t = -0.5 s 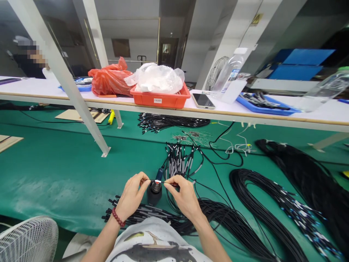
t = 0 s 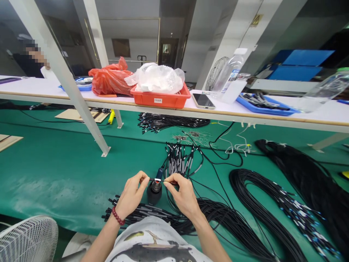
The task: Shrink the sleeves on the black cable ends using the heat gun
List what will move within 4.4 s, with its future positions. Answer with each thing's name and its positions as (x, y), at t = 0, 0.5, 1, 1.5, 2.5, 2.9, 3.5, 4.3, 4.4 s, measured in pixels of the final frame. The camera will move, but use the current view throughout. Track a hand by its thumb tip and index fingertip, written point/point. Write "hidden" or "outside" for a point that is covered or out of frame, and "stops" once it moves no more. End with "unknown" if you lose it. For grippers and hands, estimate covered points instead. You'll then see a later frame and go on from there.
black cable with white sleeve: (158, 180) (157, 181) (158, 181) (157, 181) (158, 182) (157, 184) (157, 182) (158, 180) (168, 167)
left hand: (149, 177)/(148, 186) (150, 177)/(147, 186) (149, 176)/(146, 189) (148, 177)/(145, 188) (150, 181)/(149, 183) (150, 182)/(149, 187) (149, 179)/(149, 180) (149, 179)/(148, 172) (144, 173)/(143, 166)
right hand: (166, 180)/(165, 185) (165, 181)/(164, 187) (166, 181)/(164, 184) (164, 182)/(165, 187) (166, 182)/(166, 189) (166, 182)/(166, 190) (165, 180)/(165, 187) (166, 180)/(165, 183) (176, 170)/(174, 173)

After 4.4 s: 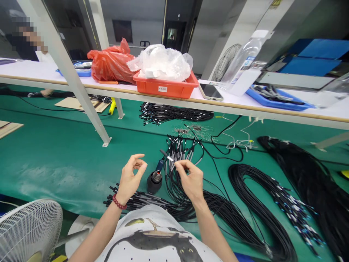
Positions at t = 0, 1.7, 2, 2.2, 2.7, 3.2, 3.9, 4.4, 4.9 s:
black cable with white sleeve: hidden hidden hidden hidden hidden hidden (137, 202) (150, 214) (161, 200)
left hand: (146, 164)/(145, 157) (155, 196)/(152, 175) (154, 195)/(151, 176) (154, 195)/(152, 175) (154, 195)/(151, 175) (155, 194)/(152, 178) (135, 201)/(137, 201) (145, 212)/(147, 215) (152, 202)/(149, 209)

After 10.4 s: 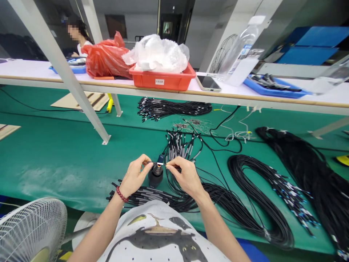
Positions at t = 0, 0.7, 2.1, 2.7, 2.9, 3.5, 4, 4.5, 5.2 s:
black cable with white sleeve: (160, 164) (159, 163) (160, 164) (160, 165) (160, 166) (160, 166) (160, 168) (160, 165) (162, 138)
left hand: (153, 162)/(151, 167) (152, 162)/(151, 165) (152, 163)/(150, 166) (152, 162)/(149, 169) (152, 161)/(146, 172) (152, 162)/(149, 172) (151, 163)/(148, 175) (151, 164)/(151, 167) (132, 184)/(134, 181)
right hand: (168, 165)/(166, 168) (166, 165)/(166, 168) (167, 166)/(167, 169) (168, 166)/(168, 172) (168, 165)/(169, 173) (169, 166)/(170, 172) (169, 169)/(170, 174) (168, 167)/(168, 171) (184, 179)/(184, 175)

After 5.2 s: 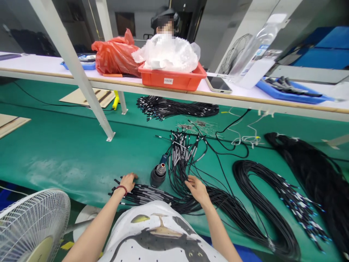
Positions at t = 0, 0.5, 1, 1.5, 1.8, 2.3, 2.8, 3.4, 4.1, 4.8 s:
black cable with white sleeve: hidden hidden hidden (137, 189) (159, 203) (172, 185) (165, 182) (160, 212) (171, 173) (168, 169)
left hand: (133, 182)/(136, 179) (128, 183)/(128, 187) (130, 185)/(134, 185) (126, 185)/(124, 190) (151, 198)/(146, 203) (157, 188)/(158, 189) (158, 181)/(155, 185) (159, 212)/(149, 217) (161, 172)/(154, 181) (157, 163)/(152, 178)
right hand: (187, 181)/(186, 177) (178, 193)/(176, 189) (176, 196)/(174, 192) (181, 198)/(177, 194) (174, 210)/(166, 197) (182, 184)/(186, 195) (170, 182)/(174, 189) (160, 194)/(164, 201) (177, 170)/(183, 178) (174, 167)/(179, 174)

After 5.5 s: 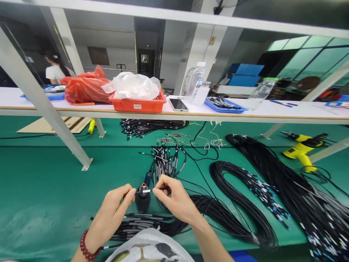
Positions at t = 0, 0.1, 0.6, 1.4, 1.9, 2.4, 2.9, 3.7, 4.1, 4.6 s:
black cable with white sleeve: (146, 191) (147, 192) (145, 187) (144, 184) stops
left hand: (136, 189)/(131, 205) (137, 190)/(131, 207) (135, 183)/(132, 199) (134, 180)/(132, 195) (134, 180)/(131, 191) (136, 179)/(131, 193) (136, 180)/(134, 187) (133, 180)/(131, 195) (135, 183)/(137, 188) (136, 184)/(138, 184)
right hand: (155, 189)/(158, 194) (155, 189)/(158, 195) (152, 183)/(154, 191) (152, 182)/(151, 188) (151, 181)/(150, 187) (150, 182)/(151, 191) (151, 182)/(150, 186) (150, 181)/(151, 190) stops

